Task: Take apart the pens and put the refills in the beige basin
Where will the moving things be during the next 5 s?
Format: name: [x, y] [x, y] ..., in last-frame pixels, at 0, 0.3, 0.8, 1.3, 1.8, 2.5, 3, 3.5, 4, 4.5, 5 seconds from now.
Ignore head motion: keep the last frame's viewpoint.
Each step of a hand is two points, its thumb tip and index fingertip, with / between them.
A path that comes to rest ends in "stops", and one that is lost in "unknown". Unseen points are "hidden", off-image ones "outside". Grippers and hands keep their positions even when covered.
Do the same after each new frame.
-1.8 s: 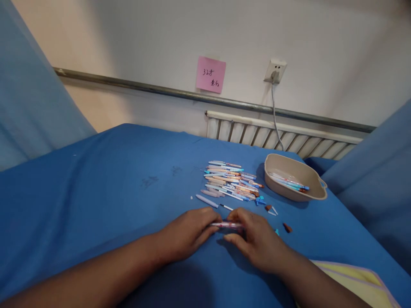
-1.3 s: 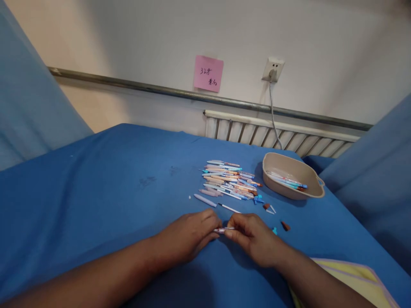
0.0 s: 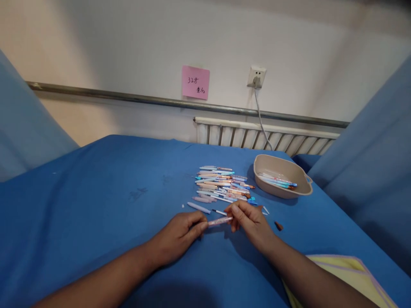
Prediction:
pink patterned pen: [217, 222] [213, 228] [212, 228] [201, 239] [212, 222] [210, 223] [273, 168] [269, 178] hidden hidden hidden
pale blue pen front barrel: [198, 207] [198, 207] [198, 207] [198, 207] [198, 207] [198, 207] [198, 207] [198, 207] [198, 207] [198, 216] [170, 190]
left hand: [210, 223]/[204, 237] [206, 215]/[211, 227] [209, 219]/[208, 236] [212, 218]/[217, 223] [209, 217]/[203, 226] [208, 234]/[210, 208] [206, 223]/[209, 215] [206, 223]/[209, 218] [191, 200]/[193, 201] [201, 219]/[207, 216] [179, 199]/[177, 196]
right hand: [232, 207]/[225, 215] [229, 212]/[224, 217] [224, 227]/[220, 224] [217, 235]/[216, 235] [223, 227]/[217, 225] [219, 232]/[220, 238] [274, 173]/[275, 175] [273, 174]/[274, 174] [233, 205]/[230, 205] [236, 219]/[231, 218] [231, 219]/[228, 219]

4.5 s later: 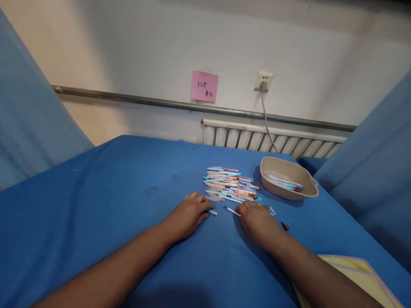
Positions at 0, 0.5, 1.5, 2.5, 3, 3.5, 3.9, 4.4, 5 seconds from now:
pale blue pen front barrel: [210, 211] [184, 187] [222, 190] [227, 196] [232, 199] [233, 200] [235, 200] [224, 186] [218, 183]
white pen refill: [234, 211] [234, 208] [244, 191] [243, 195] [244, 199] [248, 206] [246, 197] [228, 177] [224, 175]
left hand: [211, 215]/[216, 212] [190, 195]/[188, 193] [224, 194]/[225, 195] [227, 200]/[229, 200] [230, 205]/[232, 208] [237, 215]/[245, 213] [235, 205]/[236, 208] [224, 186]/[224, 183] [221, 184]/[219, 182]
right hand: [244, 216]/[238, 216] [239, 216]/[236, 216] [248, 197]/[243, 200] [246, 199]/[244, 204] [246, 199]/[241, 197] [231, 216]/[231, 198] [262, 183]/[255, 183] [245, 206]/[238, 202] [246, 205]/[240, 199]

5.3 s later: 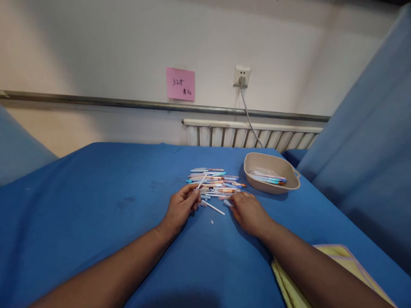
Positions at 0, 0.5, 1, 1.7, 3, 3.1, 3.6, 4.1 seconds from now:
pale blue pen front barrel: [195, 191] [204, 207] [205, 214] [210, 216] [212, 217] [212, 217] [213, 221] [214, 223]
white pen refill: [201, 182] [217, 200] [217, 208] hidden hidden hidden hidden hidden
blue patterned pen rear barrel: [229, 204] [244, 194] [233, 202] [230, 209] [229, 214] [229, 213] [230, 218] [230, 221]
left hand: [202, 190]/[203, 187] [212, 207]/[218, 207] [215, 216]/[219, 208] [218, 220]/[221, 219] [219, 222]/[223, 219] [219, 222]/[222, 219] [220, 225]/[222, 217] [220, 228]/[224, 214]
right hand: [233, 207]/[230, 204] [238, 191]/[239, 197] [230, 202]/[231, 204] [227, 213]/[225, 210] [224, 218]/[226, 216] [224, 219]/[225, 217] [222, 219]/[225, 223] [221, 222]/[225, 229]

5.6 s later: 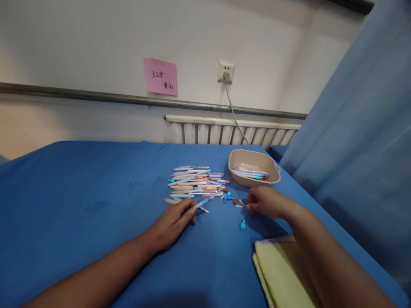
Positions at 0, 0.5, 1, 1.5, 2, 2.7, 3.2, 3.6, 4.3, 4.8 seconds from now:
pale blue pen front barrel: [194, 208] [192, 209] [196, 213] [197, 215] [199, 217] [197, 217] [194, 222] [199, 232] [202, 225] [201, 198]
blue patterned pen rear barrel: [207, 200] [204, 201] [210, 207] [211, 211] [211, 212] [207, 205] [205, 194] [215, 202] [216, 202] [208, 184]
brown pen topper: [253, 214] [238, 209] [221, 204] [221, 207] [221, 209] [217, 192] [211, 177] [221, 189] [224, 189] [214, 173]
left hand: [197, 209]/[196, 219] [197, 209]/[196, 218] [200, 215]/[202, 219] [200, 219]/[204, 218] [201, 221]/[206, 221] [203, 212]/[204, 217] [206, 200]/[205, 209] [213, 210]/[211, 218] [214, 217]/[211, 215] [210, 199]/[208, 200]
right hand: [248, 208]/[251, 210] [244, 208]/[241, 209] [222, 209]/[220, 209] [222, 211]/[217, 212] [218, 210]/[218, 213] [206, 222]/[207, 220] [208, 213]/[209, 212] [211, 208]/[214, 211] [211, 206]/[215, 207] [219, 192]/[212, 203]

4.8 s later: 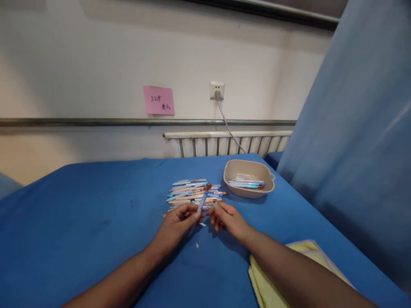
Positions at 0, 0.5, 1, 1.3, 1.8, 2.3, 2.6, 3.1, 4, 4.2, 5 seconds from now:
pale blue pen front barrel: [198, 212] [242, 174] hidden hidden hidden hidden hidden hidden hidden hidden hidden
blue patterned pen rear barrel: [204, 198] [252, 172] [254, 178] [254, 178] hidden hidden hidden hidden hidden hidden hidden
brown pen topper: [209, 187] [262, 171] hidden hidden hidden hidden hidden hidden hidden hidden hidden
pale pink pen front barrel: [178, 219] [178, 219] [178, 219] [178, 219] [178, 219] [178, 219] [178, 223] [177, 224] [172, 235] [177, 242] [180, 246]
white pen refill: [201, 223] [201, 223] [201, 223] [201, 223] [201, 223] [191, 223] [200, 219] [193, 221] [187, 234] [186, 240] [187, 243]
left hand: [205, 213]/[205, 214] [242, 176]/[241, 174] [246, 180]/[245, 176] [244, 175]/[243, 172] [162, 222]/[165, 220] [173, 230]/[176, 227] [172, 225]/[174, 224] [171, 223]/[176, 223] [177, 240]/[181, 230] [182, 246]/[186, 237] [182, 251]/[191, 249]
right hand: [214, 205]/[210, 216] [206, 211]/[207, 218] [209, 217]/[204, 220] [211, 213]/[211, 217] [219, 209]/[221, 213] [201, 228]/[197, 225] [207, 226]/[204, 226] [202, 221]/[198, 226] [196, 230]/[197, 235] [190, 239]/[189, 242] [173, 263]/[175, 233]

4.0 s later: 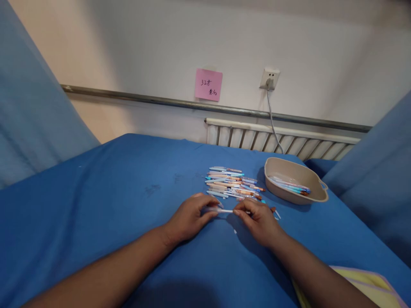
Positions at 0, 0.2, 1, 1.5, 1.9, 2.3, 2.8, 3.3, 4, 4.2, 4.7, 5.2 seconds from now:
pale pink pen front barrel: [213, 209] [217, 216] [220, 220] [214, 206] [208, 207] [207, 208] [207, 207] [215, 213] [220, 215] [219, 214] [222, 220] [221, 219]
white pen refill: [225, 211] [226, 217] [229, 220] [224, 201] [223, 203] [223, 203] [222, 203] [225, 213] hidden hidden hidden hidden
pink patterned pen rear barrel: [246, 198] [246, 198] [246, 198] [243, 196] [245, 202] [241, 204] [238, 202] [234, 213] [231, 215] [229, 216] [229, 221] [229, 220]
left hand: [217, 214]/[221, 206] [222, 221]/[226, 214] [223, 225]/[229, 226] [221, 209]/[222, 210] [218, 210]/[221, 208] [215, 210]/[220, 208] [214, 210]/[220, 208] [219, 218]/[226, 216] [221, 219]/[226, 218] [221, 219]/[226, 217] [223, 223]/[226, 222] [223, 223]/[226, 222]
right hand: [235, 211]/[235, 216] [230, 217]/[228, 220] [219, 233]/[220, 207] [249, 199]/[244, 196] [250, 204]/[248, 201] [245, 204]/[242, 204] [243, 206]/[236, 203] [237, 215]/[228, 214] [234, 217]/[228, 218] [232, 219]/[228, 216] [229, 221]/[230, 228] [228, 222]/[229, 225]

